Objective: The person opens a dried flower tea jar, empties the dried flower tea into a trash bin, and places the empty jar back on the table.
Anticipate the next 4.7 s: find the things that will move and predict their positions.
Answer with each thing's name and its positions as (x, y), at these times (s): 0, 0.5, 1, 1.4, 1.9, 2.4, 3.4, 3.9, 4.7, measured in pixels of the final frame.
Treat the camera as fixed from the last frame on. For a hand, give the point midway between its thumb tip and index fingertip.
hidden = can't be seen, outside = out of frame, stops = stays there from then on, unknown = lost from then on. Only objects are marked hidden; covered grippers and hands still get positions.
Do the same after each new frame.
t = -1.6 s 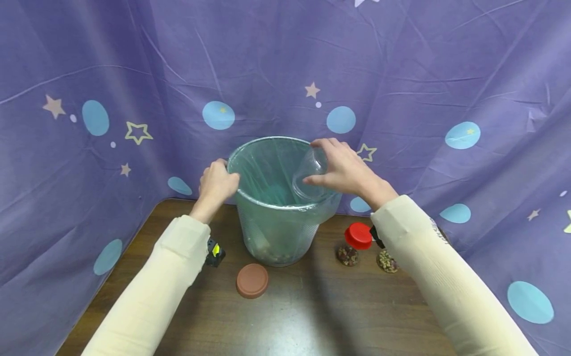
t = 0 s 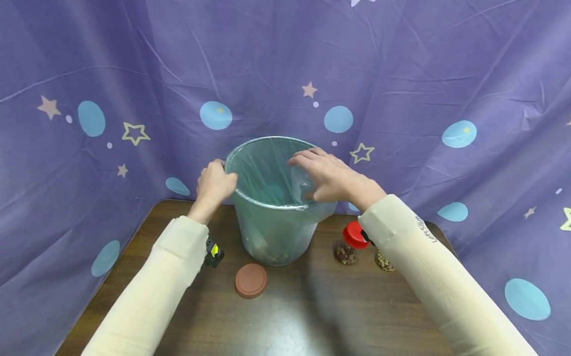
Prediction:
clear wide-mouth plastic jar: (304, 179) (309, 177) (314, 173) (319, 170) (324, 169) (330, 167) (341, 171) (344, 173) (352, 176)
right hand: (292, 180) (295, 175) (303, 163) (312, 160) (320, 163) (329, 164) (336, 172) (339, 173) (342, 172)

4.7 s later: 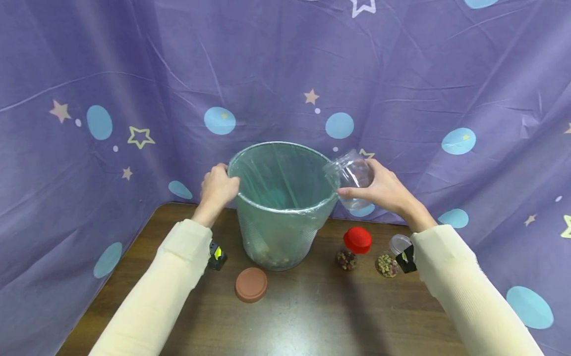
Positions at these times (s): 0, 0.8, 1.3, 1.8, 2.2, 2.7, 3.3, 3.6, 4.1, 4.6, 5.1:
clear wide-mouth plastic jar: (352, 180) (366, 186) (370, 198) (372, 209) (369, 224) (363, 242) (363, 252) (364, 258) (361, 274) (357, 282) (354, 285)
right hand: (342, 176) (358, 182) (362, 192) (364, 203) (360, 219) (355, 234) (356, 245) (358, 252) (355, 267) (351, 276) (347, 279)

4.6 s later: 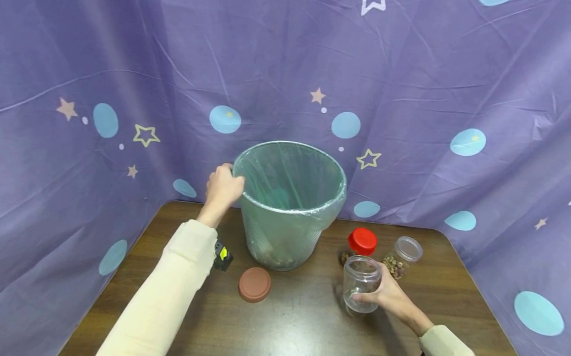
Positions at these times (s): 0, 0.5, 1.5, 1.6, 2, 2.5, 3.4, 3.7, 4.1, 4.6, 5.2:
right hand: (355, 277) (351, 281) (348, 289) (349, 290) (350, 291) (351, 293) (353, 297) (353, 297) (352, 296) (354, 296) (359, 286)

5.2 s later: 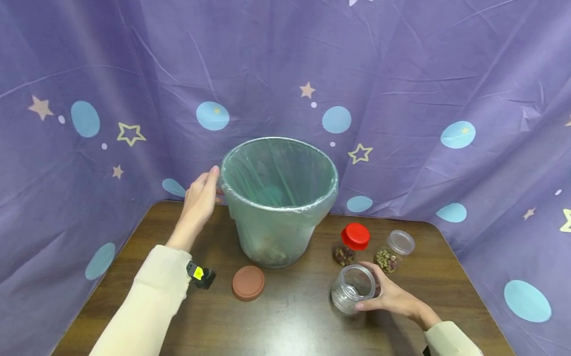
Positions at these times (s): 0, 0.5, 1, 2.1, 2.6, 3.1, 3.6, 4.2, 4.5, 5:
left hand: (211, 173) (207, 189) (208, 208) (234, 250) (254, 264) (270, 271) (284, 274) (292, 273) (295, 269) (296, 269)
right hand: (353, 282) (358, 275) (368, 259) (359, 236) (357, 238) (351, 242) (349, 245) stops

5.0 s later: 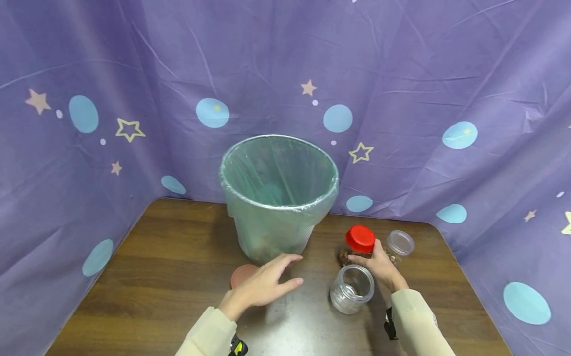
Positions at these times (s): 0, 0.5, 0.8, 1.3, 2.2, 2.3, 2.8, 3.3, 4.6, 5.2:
red-lidded jar of dried flower tea: (356, 247) (359, 238) (359, 234) (354, 235) (339, 253) (337, 255) (322, 270) (318, 281) (316, 287) (315, 288)
left hand: (295, 268) (297, 268) (298, 269) (301, 260) (302, 255) (302, 256) (305, 257) (306, 267) stops
right hand: (350, 248) (352, 238) (352, 236) (346, 237) (329, 255) (327, 257) (314, 271) (309, 279) (307, 299) (301, 297)

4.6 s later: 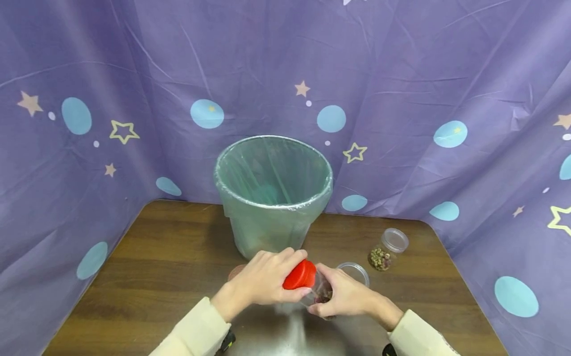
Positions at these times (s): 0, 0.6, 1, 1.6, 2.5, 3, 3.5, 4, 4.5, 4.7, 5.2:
left hand: (299, 273) (298, 269) (297, 263) (302, 263) (296, 279) (301, 274) (300, 266) (298, 258) (300, 267) (301, 265) (294, 267)

